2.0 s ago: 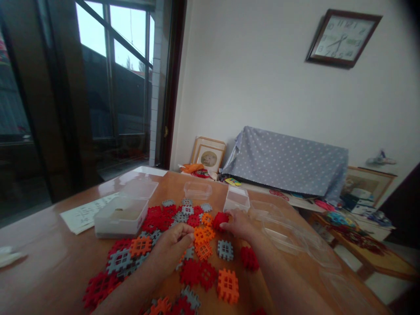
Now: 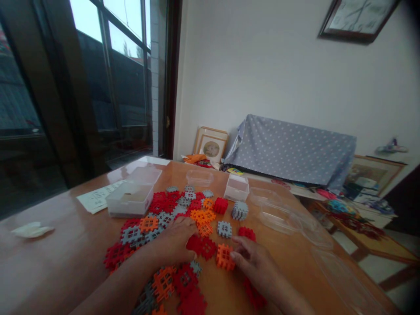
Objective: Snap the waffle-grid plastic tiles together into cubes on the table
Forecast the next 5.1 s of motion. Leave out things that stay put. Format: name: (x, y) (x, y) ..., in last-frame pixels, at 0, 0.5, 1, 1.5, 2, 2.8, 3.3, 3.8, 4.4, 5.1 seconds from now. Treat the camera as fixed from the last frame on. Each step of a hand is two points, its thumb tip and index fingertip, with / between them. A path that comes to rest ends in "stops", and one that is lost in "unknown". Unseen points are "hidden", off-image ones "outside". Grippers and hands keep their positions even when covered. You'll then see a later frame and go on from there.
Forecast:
solid red plastic tile: (194, 243) (193, 236) (184, 209) (210, 225) (218, 236) (220, 246) (221, 240) (228, 202) (221, 201) (221, 202)
left hand: (192, 256)/(198, 242) (195, 241)/(196, 238) (189, 202)/(186, 201) (211, 219)/(212, 215) (217, 238)/(220, 226) (215, 242)/(220, 232) (213, 230)/(214, 223) (200, 212)/(200, 212) stops
right hand: (233, 254)/(229, 239) (237, 247)/(232, 237) (236, 250)/(229, 245) (237, 247)/(232, 235) (231, 258)/(230, 226) (226, 261)/(225, 230) (226, 254)/(225, 233) (229, 206)/(232, 199) (222, 205)/(227, 200) (222, 208)/(225, 197)

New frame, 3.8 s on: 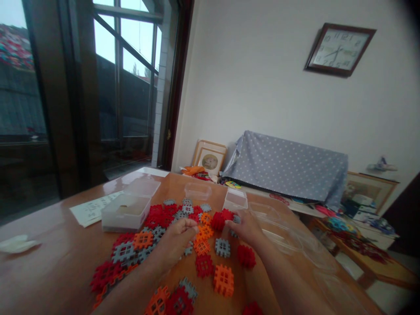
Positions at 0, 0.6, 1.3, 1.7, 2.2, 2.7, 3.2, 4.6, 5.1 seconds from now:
left hand: (199, 227)/(199, 228) (199, 228)/(198, 230) (199, 228)/(200, 231) (200, 230)/(199, 232) (201, 230)/(200, 233) (201, 231)/(200, 234) (203, 237)/(201, 239) unknown
right hand: (228, 222)/(231, 215) (221, 220)/(225, 216) (220, 224)/(224, 212) (221, 226)/(221, 208) (222, 225)/(222, 207) (222, 222)/(223, 207) (229, 223)/(227, 212) (237, 264)/(231, 263) (252, 255)/(245, 254)

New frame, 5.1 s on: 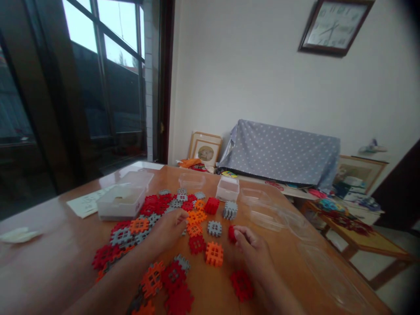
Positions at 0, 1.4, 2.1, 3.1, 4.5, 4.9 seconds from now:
red window-grid plastic tile: (197, 243) (197, 227) (201, 236) (212, 243) (237, 229) (236, 230)
left hand: (187, 222)/(190, 221) (194, 220)/(190, 229) (200, 227)/(200, 232) (206, 234)/(207, 238) (203, 229)/(203, 231) (203, 229)/(203, 231)
right hand: (237, 231)/(232, 231) (229, 237)/(225, 238) (224, 243)/(220, 238) (217, 257)/(218, 233) (240, 237)/(242, 226) (240, 239)/(242, 227)

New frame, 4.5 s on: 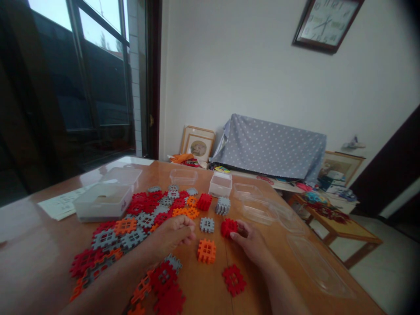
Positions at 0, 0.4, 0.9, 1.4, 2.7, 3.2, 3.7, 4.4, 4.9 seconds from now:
red window-grid plastic tile: (163, 277) (163, 277) (163, 277) (163, 277) (183, 253) (200, 236) (204, 239) (210, 230) (231, 225)
left hand: (195, 228)/(194, 230) (195, 228)/(194, 230) (194, 227)/(193, 228) (185, 223)/(187, 223) (188, 222)/(188, 225) (196, 229)/(196, 232) (197, 238)/(194, 241) (200, 231)/(199, 238) (192, 224)/(191, 229)
right hand: (233, 233)/(235, 222) (232, 235)/(234, 223) (234, 231)/(237, 220) (174, 308)/(176, 276) (188, 259)/(181, 260) (204, 240)/(202, 232) (210, 237)/(209, 231) (217, 241)/(217, 220) (237, 229)/(237, 220)

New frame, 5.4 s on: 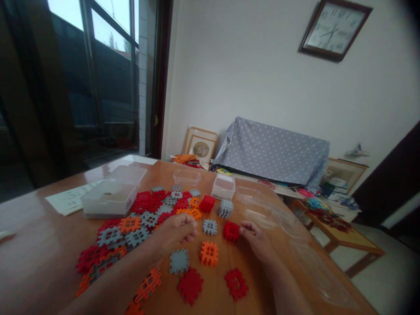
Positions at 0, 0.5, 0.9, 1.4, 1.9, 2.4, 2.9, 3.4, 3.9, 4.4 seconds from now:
right hand: (242, 228)/(241, 224) (243, 232)/(238, 222) (243, 226)/(238, 221) (243, 231)/(235, 226) (242, 237)/(240, 224) (239, 237)/(239, 222) (237, 236)/(237, 220) (242, 233)/(241, 220) (241, 269)/(245, 265) (240, 294)/(237, 275)

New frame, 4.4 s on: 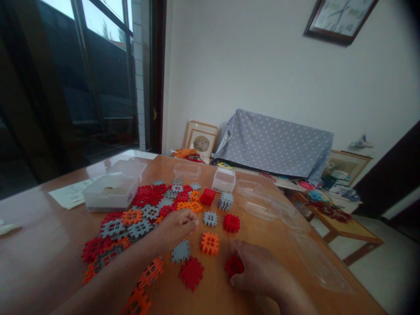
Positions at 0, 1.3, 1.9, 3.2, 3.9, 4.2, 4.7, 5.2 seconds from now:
red window-grid plastic tile: (234, 266) (211, 230) (235, 217) (230, 220) stops
solid red plastic tile: (192, 273) (192, 273) (192, 273) (192, 273) (190, 276) (202, 245) (205, 225) (204, 220)
left hand: (199, 224)/(197, 226) (208, 230)/(206, 230) (195, 209)/(192, 215) (185, 216)/(186, 216) (179, 210)/(180, 210) (200, 227)/(200, 233) (203, 226)/(201, 225) (200, 214)/(201, 221)
right hand: (239, 281)/(237, 263) (218, 241)/(218, 218) (239, 222)/(241, 211) (220, 237)/(218, 238) (192, 288)/(192, 269) (203, 261)/(202, 238) (209, 240)/(217, 219) (209, 235)/(213, 216)

